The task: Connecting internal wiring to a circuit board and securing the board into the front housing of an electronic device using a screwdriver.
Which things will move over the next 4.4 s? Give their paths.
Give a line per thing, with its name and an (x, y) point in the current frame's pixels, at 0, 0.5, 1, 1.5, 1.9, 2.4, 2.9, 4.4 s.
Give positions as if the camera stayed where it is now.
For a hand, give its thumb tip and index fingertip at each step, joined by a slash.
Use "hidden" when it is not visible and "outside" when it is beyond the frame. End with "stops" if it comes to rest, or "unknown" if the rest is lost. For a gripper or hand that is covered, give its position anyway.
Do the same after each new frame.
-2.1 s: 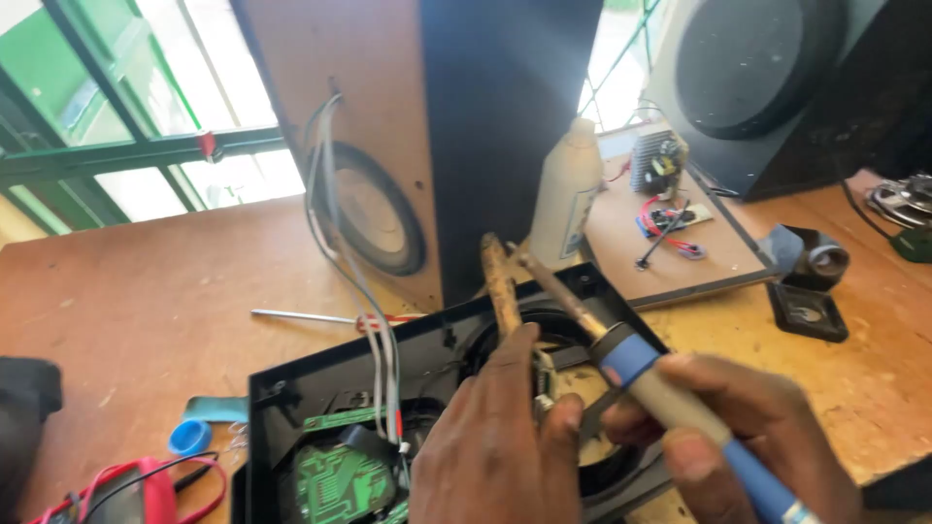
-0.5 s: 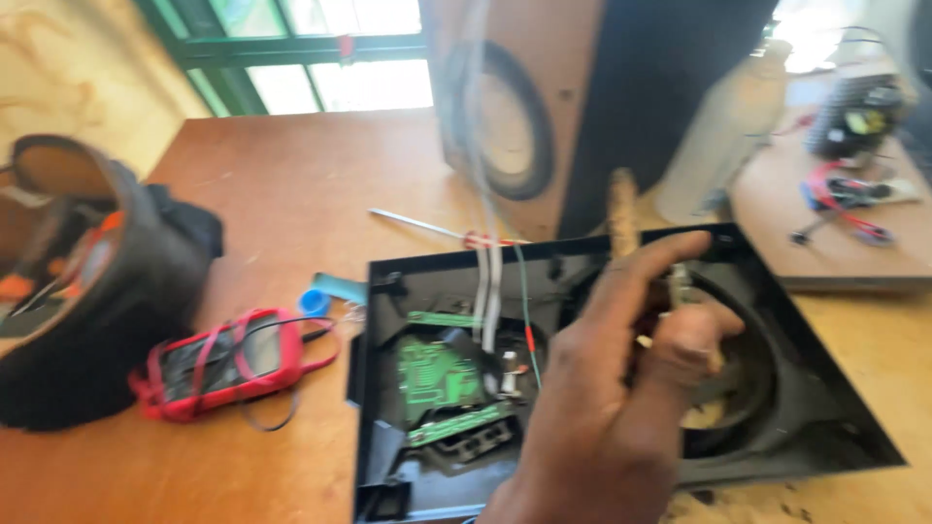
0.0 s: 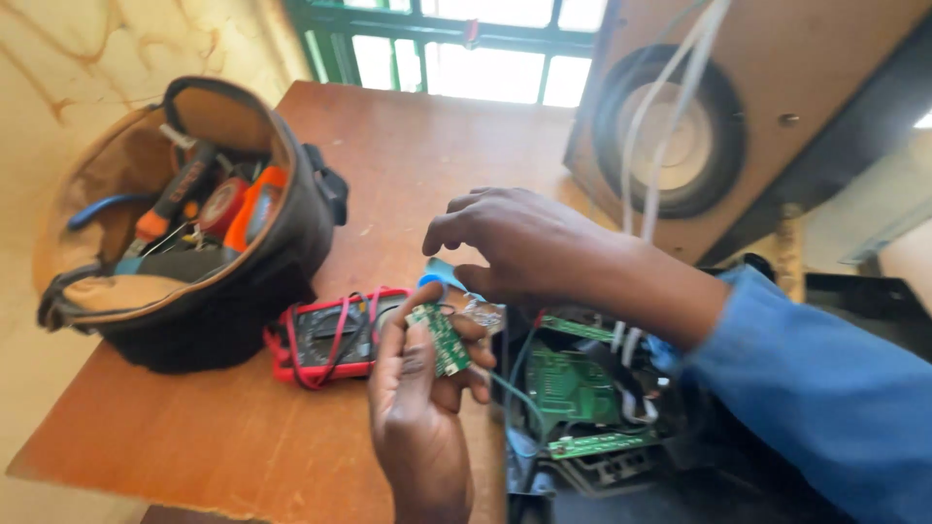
small green circuit board with USB port: (438, 339) (440, 311) (620, 274) (815, 306) (801, 308) outside (925, 305) outside
blue bottle cap: (434, 284) (438, 248) (676, 203) (820, 303) (800, 318) outside (929, 294) outside
left hand: (416, 329)/(436, 291) (414, 298)/(441, 266) (612, 251)/(631, 224) (835, 318)/(834, 294) (819, 319)/(820, 299) outside outside outside
right hand: (457, 275)/(427, 259) (446, 263)/(426, 243) (671, 230)/(670, 189) (826, 328)/(850, 284) (806, 346)/(820, 303) outside (897, 323)/outside outside

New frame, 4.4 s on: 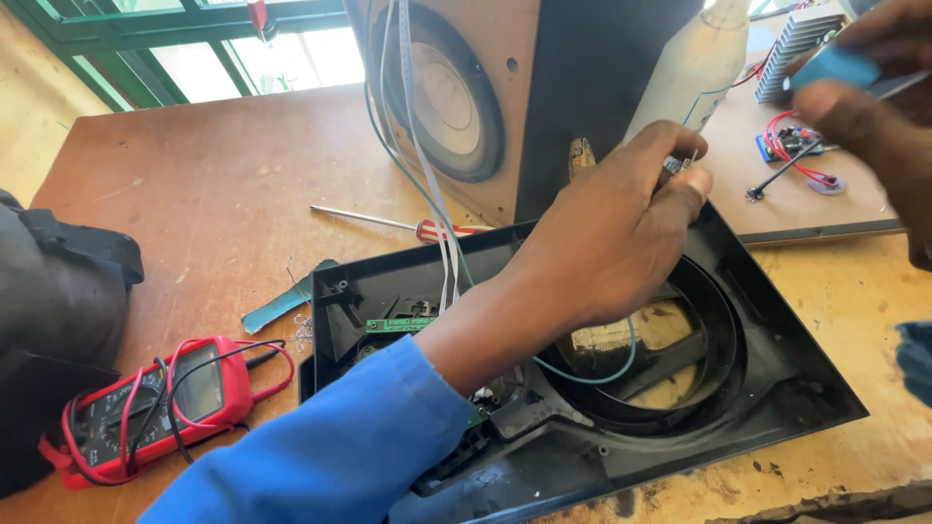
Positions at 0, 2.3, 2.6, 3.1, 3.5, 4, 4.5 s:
small green circuit board with USB port: (680, 166) hidden (700, 30) (555, 120) (398, 218) (110, 397) (238, 389)
black ribbon cable with white connector: (440, 331) (440, 331) (440, 331) (440, 331) (440, 331) (440, 331) (447, 308)
left hand: (696, 172)/(704, 157) (744, 57)/outside (739, 61)/(714, 10) (719, 59)/outside (467, 96)/(498, 37) (54, 408)/(98, 350) (238, 387)/(250, 349)

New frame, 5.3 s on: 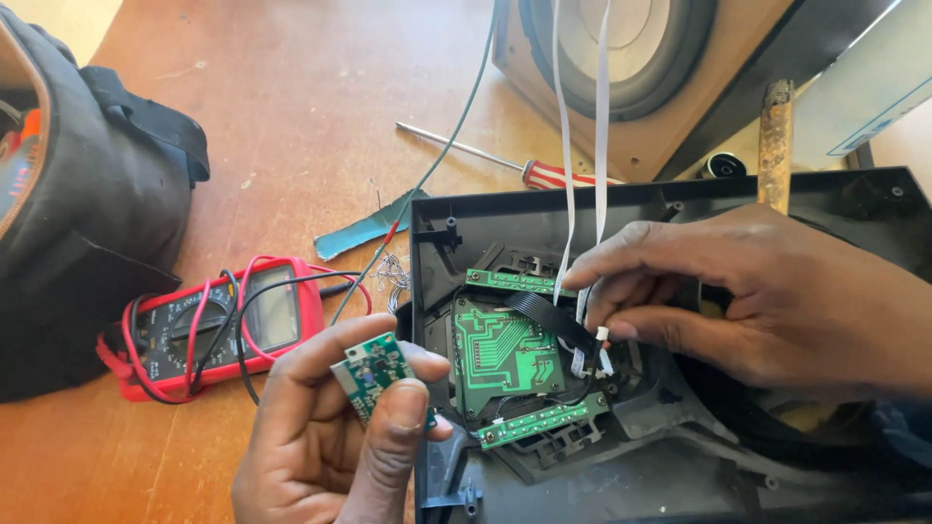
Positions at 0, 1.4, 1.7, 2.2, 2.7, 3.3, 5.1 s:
small green circuit board with USB port: (379, 378) (489, 389) (525, 394) (514, 466) (338, 475) (493, 466) (517, 416)
white ribbon cables: (585, 189) (632, 132) (579, 149) (602, 175) (604, 167) (587, 174) (574, 172)
left hand: (411, 385)/(380, 325) (541, 412)/(499, 337) (571, 451)/(531, 331) (540, 441)/(536, 455) (374, 503)/(341, 488) (530, 499)/(536, 479) (550, 423)/(504, 356)
right hand: (616, 335)/(564, 283) (656, 243)/(610, 222) (673, 297)/(624, 297) (652, 341)/(647, 383) (726, 322)/(698, 325) (654, 346)/(682, 354) (618, 369)/(638, 354)

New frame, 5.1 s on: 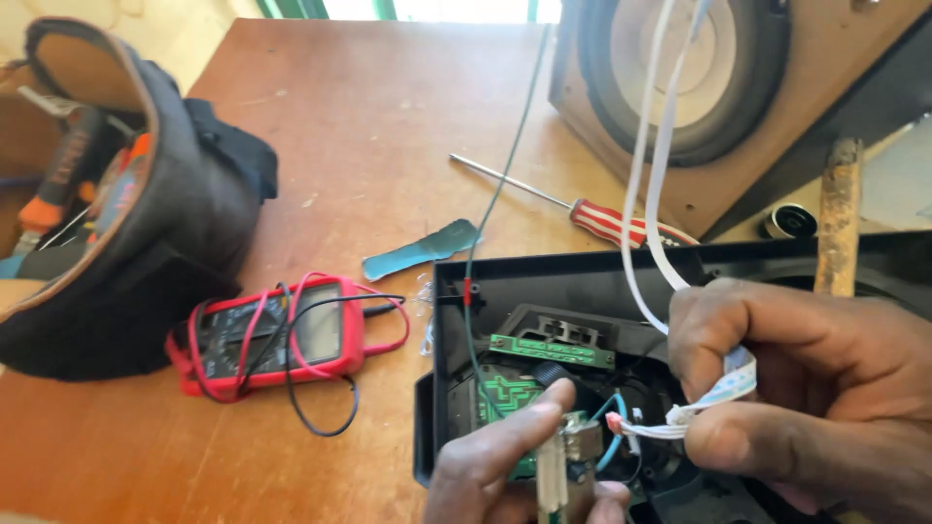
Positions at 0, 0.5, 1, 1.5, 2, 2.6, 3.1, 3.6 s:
small green circuit board with USB port: (568, 469) (561, 458) (569, 450) (577, 452) (584, 455) (588, 459) stops
white ribbon cables: (641, 218) (608, 227) (606, 232) (607, 232) (607, 227) (602, 227) (624, 219) (628, 217)
left hand: (602, 481)/(558, 403) (554, 505)/(539, 395) (562, 483)/(551, 399) (575, 484)/(556, 404) (582, 484)/(558, 407) (581, 486)/(568, 413) (590, 487)/(572, 413) (587, 499)/(589, 410)
right hand: (682, 436)/(704, 421) (671, 427)/(662, 435) (653, 438)/(639, 431) (671, 412)/(647, 395) (664, 414)/(652, 384) (648, 440)/(635, 368) (648, 447)/(661, 343) (655, 479)/(682, 367)

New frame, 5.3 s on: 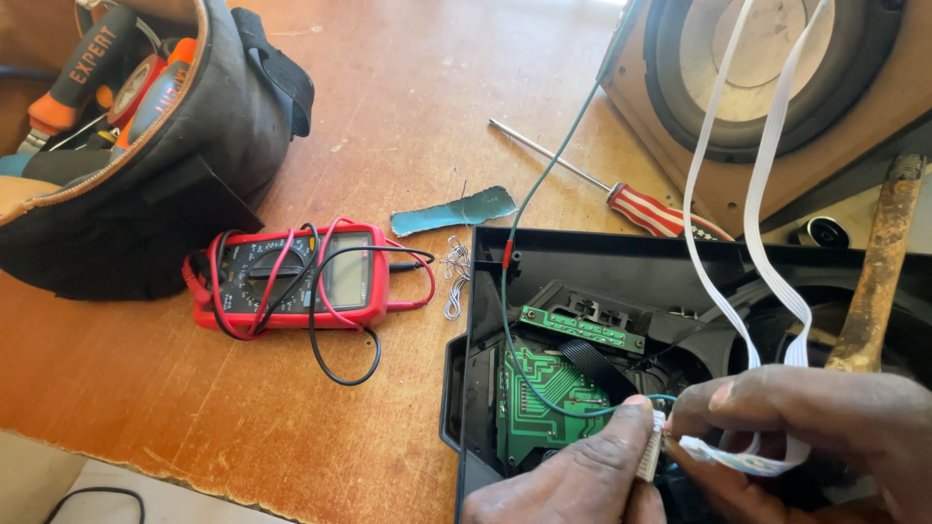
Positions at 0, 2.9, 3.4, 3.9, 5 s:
small green circuit board with USB port: (652, 444) (610, 440) (726, 454) (731, 364) (748, 387)
white ribbon cables: (724, 226) hidden hidden (786, 232) (667, 198)
left hand: (634, 445)/(643, 394) (627, 455)/(608, 371) (772, 464)/(715, 331) (744, 406)/(654, 264) (773, 487)/(747, 375)

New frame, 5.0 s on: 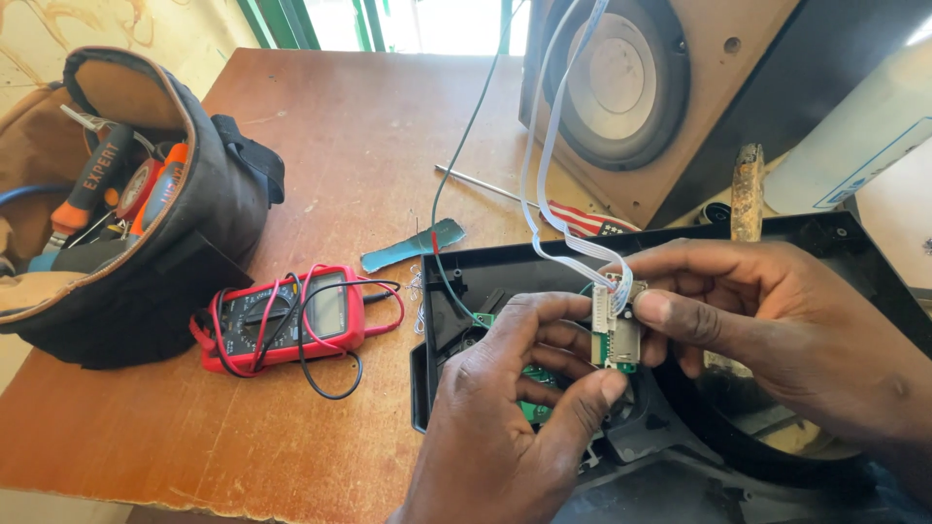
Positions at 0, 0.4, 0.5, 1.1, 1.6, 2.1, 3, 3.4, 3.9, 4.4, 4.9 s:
small green circuit board with USB port: (617, 326) (639, 317) (651, 312) (693, 297) (860, 244) (865, 174) (727, 266) (840, 217) (907, 185) (809, 262) (701, 331)
white ribbon cables: (539, 204) (541, 204) (541, 204) (549, 198) (595, 205) (630, 201) (564, 198) (599, 201) (626, 205) (597, 207) (574, 235)
black ribbon cable with white connector: hidden hidden hidden (565, 372) (560, 393) (560, 374) (522, 354) (511, 383) (522, 342) (522, 371) hidden
left hand: (617, 379)/(599, 312) (581, 382)/(588, 331) (562, 377)/(573, 332) (553, 389)/(563, 336) (542, 399)/(553, 369) (522, 389)/(535, 349) (507, 363)/(538, 337) (485, 381)/(536, 382) (543, 349)/(549, 343) (581, 389)/(560, 367) (603, 405)/(578, 404)
right hand: (640, 304)/(602, 290) (665, 288)/(613, 266) (674, 277)/(622, 256) (712, 268)/(664, 241) (861, 190)/(794, 174) (865, 217)/(852, 139) (740, 228)/(688, 214) (847, 181)/(789, 162) (874, 257)/(887, 210) (812, 217)/(757, 203) (709, 289)/(661, 279)

